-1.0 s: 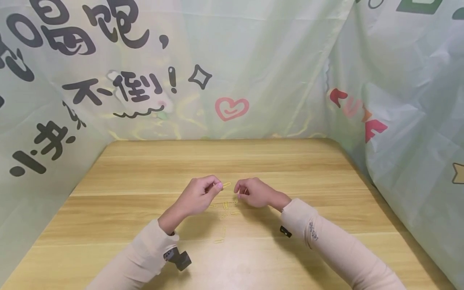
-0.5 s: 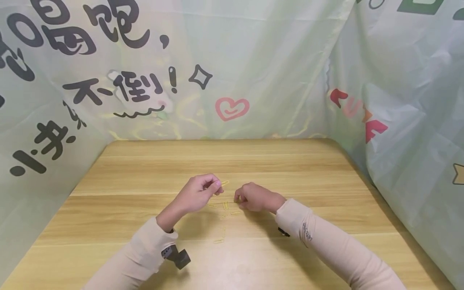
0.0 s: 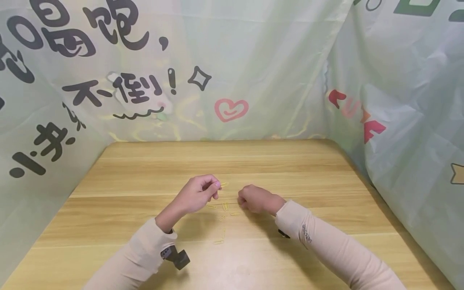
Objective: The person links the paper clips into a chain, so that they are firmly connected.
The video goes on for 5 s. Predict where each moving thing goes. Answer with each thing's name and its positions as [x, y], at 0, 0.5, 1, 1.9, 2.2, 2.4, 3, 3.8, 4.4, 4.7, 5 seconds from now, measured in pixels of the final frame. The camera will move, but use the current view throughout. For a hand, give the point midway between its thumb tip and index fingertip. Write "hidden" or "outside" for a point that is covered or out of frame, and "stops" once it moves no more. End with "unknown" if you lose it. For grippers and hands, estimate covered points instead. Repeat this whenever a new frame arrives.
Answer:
yellow paper clip: [239, 203] [240, 202] [240, 202] [243, 202] [242, 201] [240, 194] [244, 181] [239, 179] [235, 180] stops
left hand: [223, 190] [223, 188] [223, 189] [223, 189] [222, 189] [221, 190] [221, 190] [223, 186] [227, 183] stops
right hand: [248, 207] [249, 206] [251, 204] [250, 202] [248, 201] [246, 194] [245, 183] [244, 177] [241, 178] stops

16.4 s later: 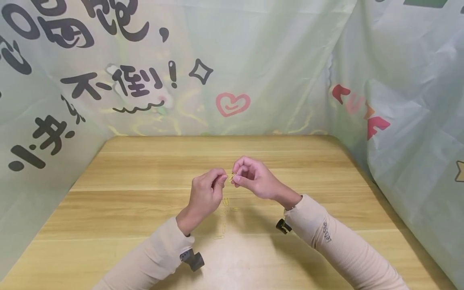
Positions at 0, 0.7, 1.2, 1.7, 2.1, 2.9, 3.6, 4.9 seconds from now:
yellow paper clip chain: [228, 176] [228, 174] [228, 174] [228, 176] [227, 184] [222, 184] [220, 188] [219, 188]
yellow paper clip: [233, 177] [233, 174] [234, 177] [236, 174] [235, 178] [227, 178] [224, 181] [223, 182]
yellow paper clip: [233, 209] [233, 209] [233, 209] [233, 209] [233, 209] [233, 209] [237, 209] [237, 191]
left hand: [230, 177] [229, 176] [228, 176] [229, 179] [235, 185] [228, 185] [225, 187] [225, 188]
right hand: [238, 177] [238, 174] [238, 176] [242, 173] [240, 174] [238, 180] [240, 209] [242, 192]

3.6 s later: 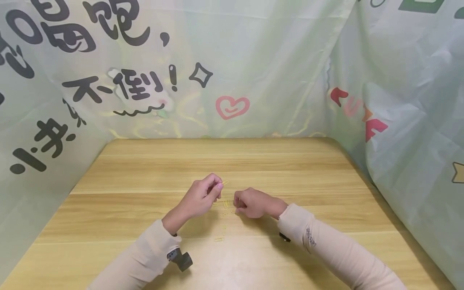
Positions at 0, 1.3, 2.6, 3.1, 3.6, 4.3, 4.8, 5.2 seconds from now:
yellow paper clip: [236, 211] [237, 192] [244, 175] [242, 177] [238, 176] [234, 180] stops
right hand: [240, 210] [242, 194] [244, 173] [247, 176] [246, 177] [242, 181] stops

